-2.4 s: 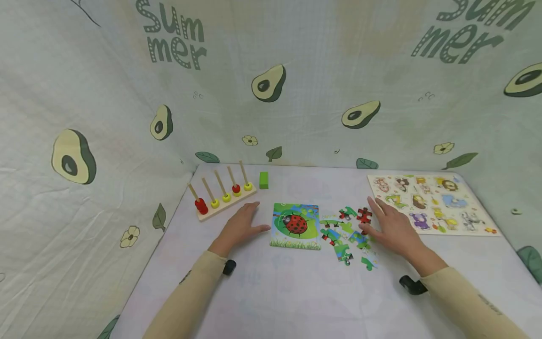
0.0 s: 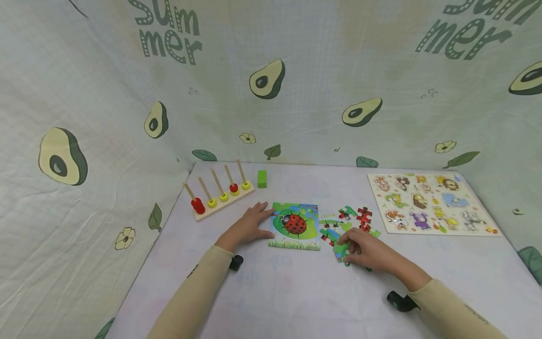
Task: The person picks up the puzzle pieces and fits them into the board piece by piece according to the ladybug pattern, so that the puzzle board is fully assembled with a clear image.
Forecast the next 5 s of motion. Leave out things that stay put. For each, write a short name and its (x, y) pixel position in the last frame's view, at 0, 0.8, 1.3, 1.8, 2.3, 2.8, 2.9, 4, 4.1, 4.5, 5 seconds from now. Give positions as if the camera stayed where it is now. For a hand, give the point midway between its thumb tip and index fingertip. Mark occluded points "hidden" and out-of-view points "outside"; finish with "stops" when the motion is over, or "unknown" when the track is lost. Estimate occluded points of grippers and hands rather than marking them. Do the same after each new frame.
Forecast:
green and blue corner puzzle piece: (341, 252) (340, 249) (338, 238) (334, 234) (325, 224) (307, 216) (303, 215) (281, 210) stops
right hand: (346, 255) (343, 250) (342, 240) (338, 235) (327, 226) (309, 218) (307, 217) (283, 212) stops

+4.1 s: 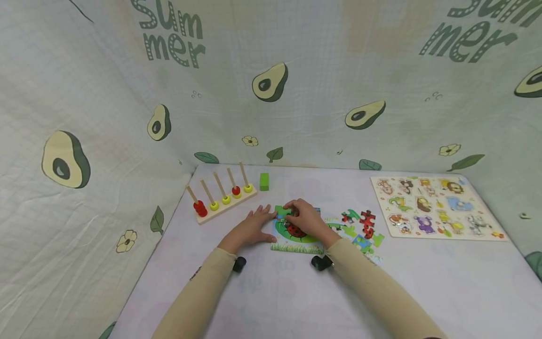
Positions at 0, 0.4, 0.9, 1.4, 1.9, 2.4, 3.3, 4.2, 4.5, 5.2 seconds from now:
right hand: (285, 215) (285, 215) (285, 219) (284, 218) (284, 218) (285, 217) (300, 218) (328, 229) (333, 236) (335, 242)

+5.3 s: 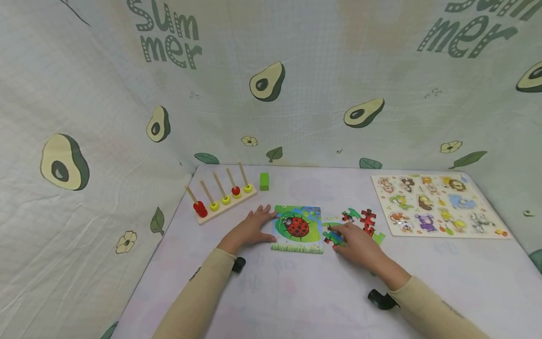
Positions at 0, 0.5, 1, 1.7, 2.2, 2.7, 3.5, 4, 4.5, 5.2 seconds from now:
green, blue and red puzzle piece: (333, 238) (333, 238) (332, 237) (334, 229) (330, 225) (319, 221) (302, 214) (298, 212) stops
right hand: (336, 241) (335, 242) (335, 240) (339, 232) (336, 226) (325, 223) (309, 215) (301, 214) (299, 214) (297, 218)

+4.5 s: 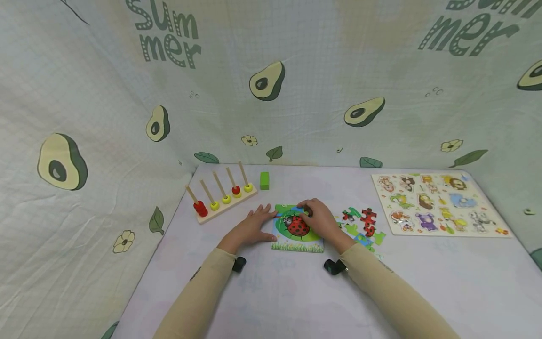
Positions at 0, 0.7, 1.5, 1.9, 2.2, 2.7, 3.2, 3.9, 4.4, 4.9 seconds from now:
right hand: (300, 213) (297, 217) (297, 218) (297, 217) (298, 216) (306, 215) (315, 219) (335, 225) (351, 229) (363, 231)

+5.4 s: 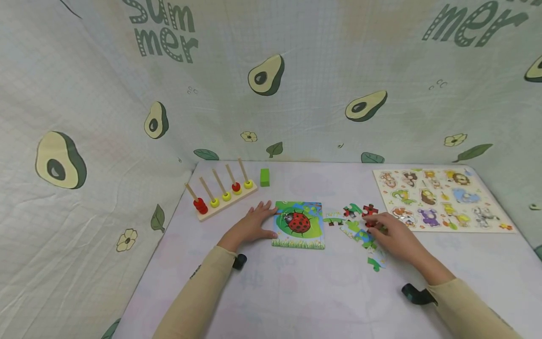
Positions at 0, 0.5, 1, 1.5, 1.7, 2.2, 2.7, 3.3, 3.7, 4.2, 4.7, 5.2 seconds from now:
blue puzzle piece with light green patches: (364, 238) (364, 238) (364, 238) (364, 238) (364, 236) (365, 235) (365, 234) (363, 233) (362, 234) (359, 228) (354, 224) (347, 221)
right hand: (371, 227) (375, 227) (374, 230) (365, 236) (363, 237) (363, 238) (366, 236) (368, 234) (368, 235) (366, 228) (361, 224) (353, 222)

